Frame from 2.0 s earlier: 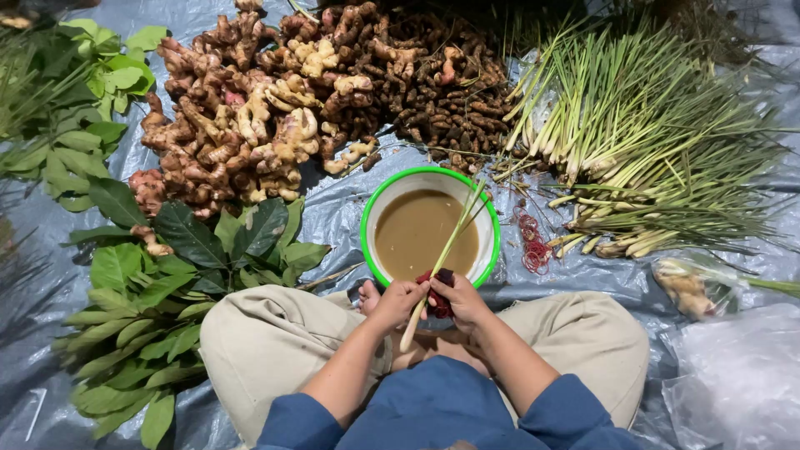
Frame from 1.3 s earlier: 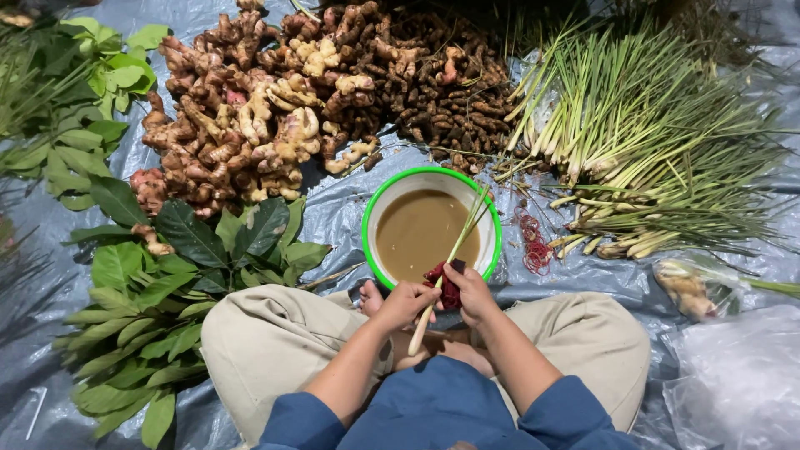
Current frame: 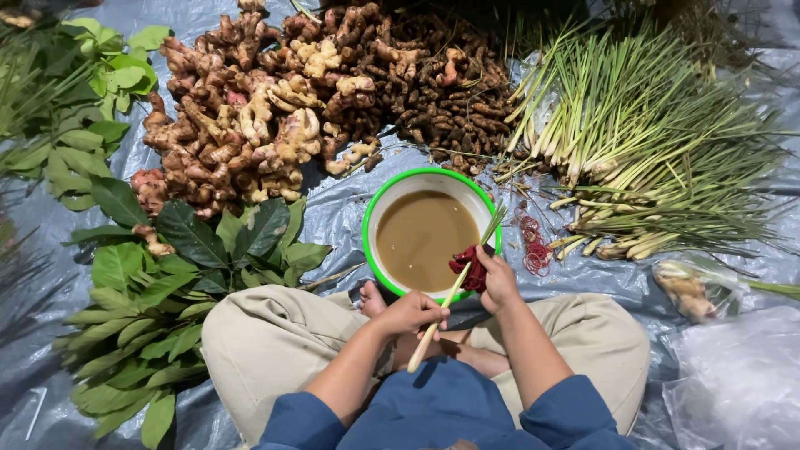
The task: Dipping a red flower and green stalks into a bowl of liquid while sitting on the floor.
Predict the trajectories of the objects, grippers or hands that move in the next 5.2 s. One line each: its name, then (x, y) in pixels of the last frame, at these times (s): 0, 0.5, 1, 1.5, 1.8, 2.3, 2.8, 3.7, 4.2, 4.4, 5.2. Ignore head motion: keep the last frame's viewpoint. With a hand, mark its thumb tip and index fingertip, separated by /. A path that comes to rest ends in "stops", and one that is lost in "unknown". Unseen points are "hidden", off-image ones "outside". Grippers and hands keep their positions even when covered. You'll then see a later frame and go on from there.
lemongrass stalk: (458, 285) (458, 287) (458, 290) (460, 301) (460, 302) (460, 303) (450, 285) (436, 263) (440, 263) (441, 263) (447, 275)
crumpled red cloth: (470, 267) (475, 265) (480, 262) (505, 254) (510, 253) (516, 252) (537, 244) (438, 289) (440, 291) (441, 290) (450, 281)
left hand: (448, 313)/(446, 327) (447, 316)/(446, 330) (447, 317)/(445, 331) (447, 327)/(446, 340) (447, 326)/(445, 339) (448, 326)/(446, 341) (443, 311)/(443, 329) (429, 280)/(435, 303) (436, 288)/(434, 306) (438, 287)/(436, 306) (442, 296)/(441, 315)
right hand: (477, 247)/(471, 255) (484, 243)/(478, 251) (489, 239)/(484, 248) (521, 232)/(510, 240) (525, 231)/(516, 238) (533, 230)/(520, 235) (567, 228)/(548, 228) (433, 270)/(434, 286) (431, 276)/(433, 284) (432, 272)/(434, 282) (445, 260)/(441, 267)

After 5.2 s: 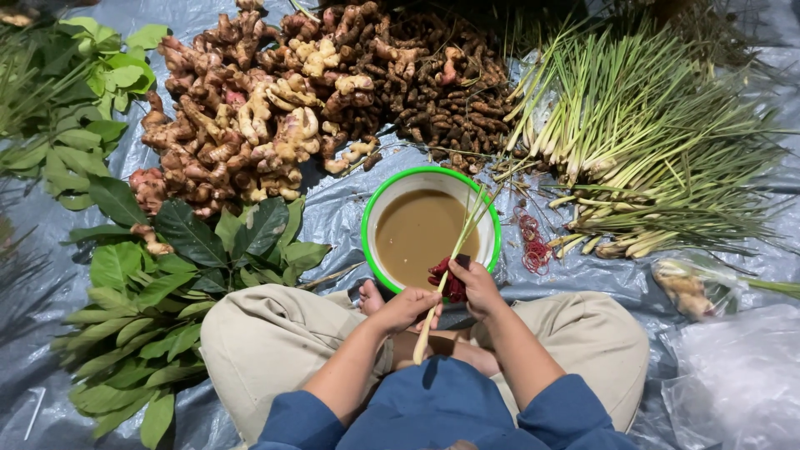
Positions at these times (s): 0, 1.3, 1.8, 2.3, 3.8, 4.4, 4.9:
lemongrass stalk: (446, 274) (457, 288) (455, 292) (402, 241) (421, 292) stops
crumpled red cloth: (450, 280) (482, 258) (504, 252) (469, 263) (443, 285) stops
left hand: (441, 295)/(440, 315) (448, 318)/(442, 331) (445, 310)/(443, 325) (381, 257)/(391, 239) (431, 283)/(426, 264) (434, 288)/(431, 279) (438, 287)/(433, 284)
right hand: (445, 259)/(441, 266) (490, 236)/(483, 241) (518, 231)/(509, 235) (481, 241)/(469, 240) (443, 265)/(433, 266) (427, 276)/(429, 279) (440, 265)/(440, 270)

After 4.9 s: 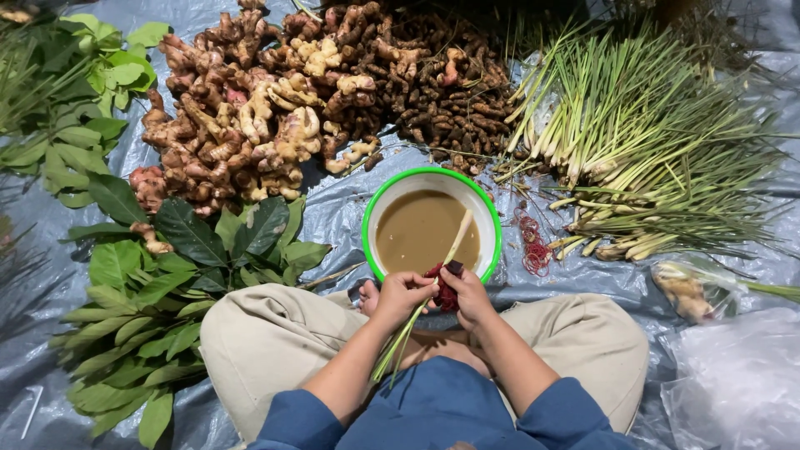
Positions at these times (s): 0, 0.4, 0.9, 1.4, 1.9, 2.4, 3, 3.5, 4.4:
lemongrass stalk: (426, 296) (428, 296) (432, 303) (436, 305) (436, 310) (448, 320) (434, 311) (419, 298) (433, 309)
crumpled red cloth: (444, 288) (450, 281) (459, 272) (472, 263) (482, 258) (493, 258) (469, 260) (434, 293) (453, 274)
left hand: (439, 288)/(434, 284) (441, 289)/(436, 285) (445, 294)/(441, 291) (448, 300)/(445, 294) (450, 305)/(448, 300) (458, 318)/(458, 307) (443, 298)/(445, 300) (428, 282)/(426, 287) (443, 295)/(442, 295)
right hand: (441, 266)/(441, 271) (449, 260)/(447, 266) (464, 249)/(456, 253) (481, 242)/(471, 244) (495, 236)/(480, 240) (507, 233)/(493, 245) (487, 241)/(464, 240) (427, 274)/(425, 285) (456, 251)/(450, 257)

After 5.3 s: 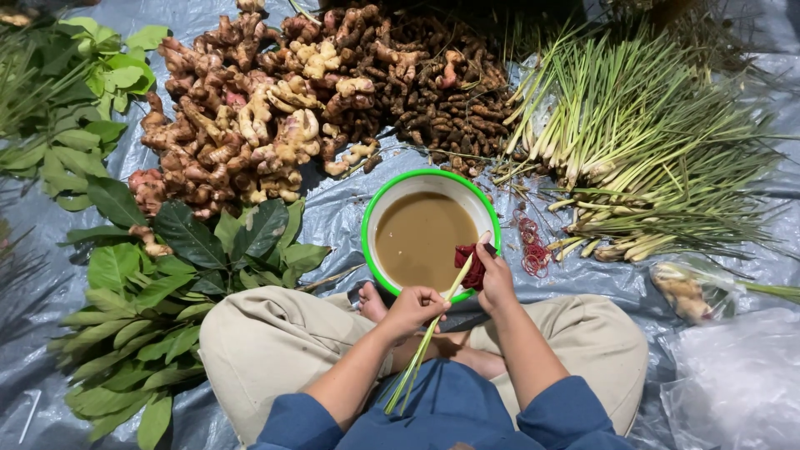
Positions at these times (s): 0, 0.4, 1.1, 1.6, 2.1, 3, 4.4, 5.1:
lemongrass stalk: (436, 319) (438, 325) (435, 328) (426, 317) (427, 318) (374, 281) (379, 299) (387, 314)
crumpled red cloth: (472, 265) (479, 262) (489, 263) (490, 262) (490, 264) (459, 274) (465, 274) (467, 272)
left hand: (448, 307)/(447, 307) (451, 312)/(449, 312) (451, 316)/(450, 314) (441, 306)/(440, 305) (444, 306)/(444, 306) (408, 268)/(415, 264) (423, 276)/(427, 273) (438, 289)/(441, 286)
right hand: (478, 245)/(472, 250) (488, 241)/(483, 244) (495, 239)/(494, 251) (507, 237)/(482, 243) (505, 239)/(489, 247) (481, 247)/(451, 253) (482, 252)/(461, 249) (481, 250)/(465, 258)

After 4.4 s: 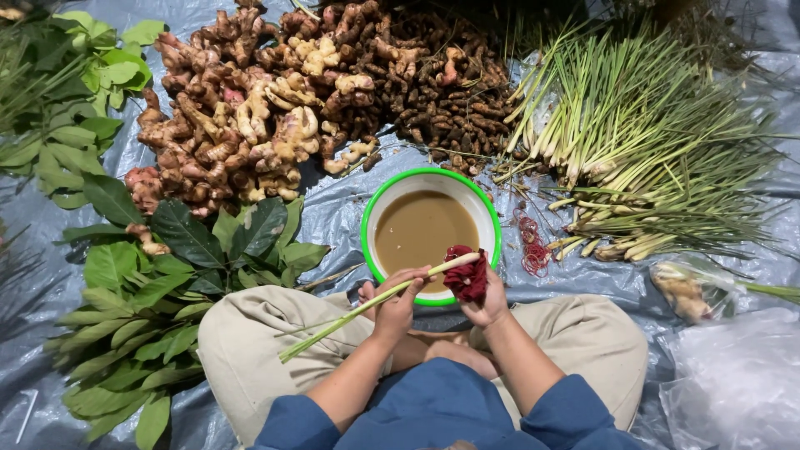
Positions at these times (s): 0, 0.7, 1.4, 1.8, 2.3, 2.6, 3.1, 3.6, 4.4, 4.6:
lemongrass stalk: (379, 299) (388, 314) (396, 335) (388, 336) (401, 338) (403, 338) (400, 350) (390, 352) (343, 268) (358, 225)
crumpled red cloth: (465, 274) (467, 272) (479, 260) (463, 262) (473, 268) (468, 254) (458, 259) (453, 258) (444, 276) (430, 301)
left hand: (423, 277)/(427, 274) (439, 290)/(442, 287) (432, 293)/(442, 292) (431, 295)/(441, 296) (435, 300)/(447, 302) (430, 297)/(443, 295) (428, 309)/(444, 305) (426, 299)/(438, 299) (407, 269)/(405, 260) (395, 259)/(396, 246)
right hand: (483, 252)/(461, 249) (481, 249)/(466, 257) (493, 243)/(482, 242) (450, 262)/(450, 255) (476, 246)/(470, 250) (466, 254)/(474, 231) (453, 259)/(453, 254) (447, 267)/(449, 254) (432, 284)/(434, 276) (425, 312)/(413, 291)

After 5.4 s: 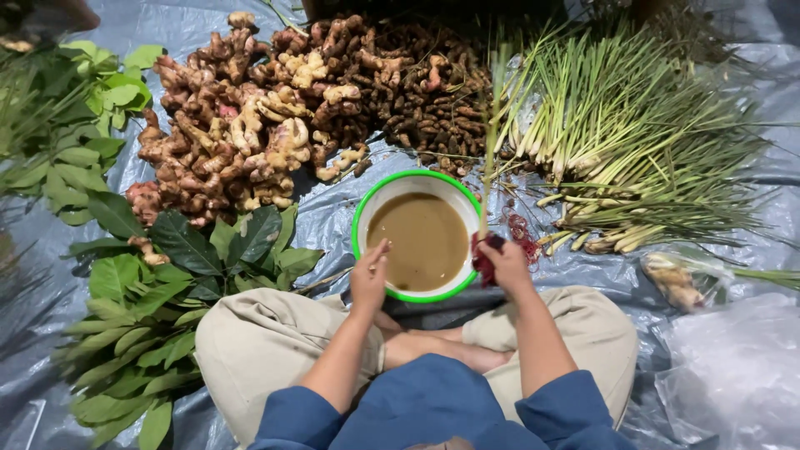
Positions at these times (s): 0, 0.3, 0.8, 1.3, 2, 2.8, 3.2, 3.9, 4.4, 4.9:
lemongrass stalk: (489, 156) (504, 174) (492, 197) stops
crumpled red cloth: (485, 256) (503, 267) (492, 280) (497, 279) (447, 263) hidden hidden hidden hidden (423, 270)
lemongrass stalk: hidden hidden hidden hidden hidden hidden hidden (530, 82) (545, 93) (504, 137)
left hand: (383, 257)/(385, 235) (358, 262)/(360, 242) (372, 266)/(377, 246) (372, 263)/(376, 244) (439, 218)/(451, 202) (507, 146)/(509, 147) (505, 147)/(499, 150) (510, 138)/(509, 133) (526, 155)/(525, 152) (475, 227)/(473, 212)
right hand: (478, 244)/(479, 249) (494, 255)/(497, 255) (482, 266)/(491, 267) (486, 260)/(500, 269) (437, 246)/(446, 265) (432, 262)/(432, 275) (471, 299)/(471, 312) (429, 283)/(433, 292) (419, 266)/(424, 272) (417, 271)/(425, 274)

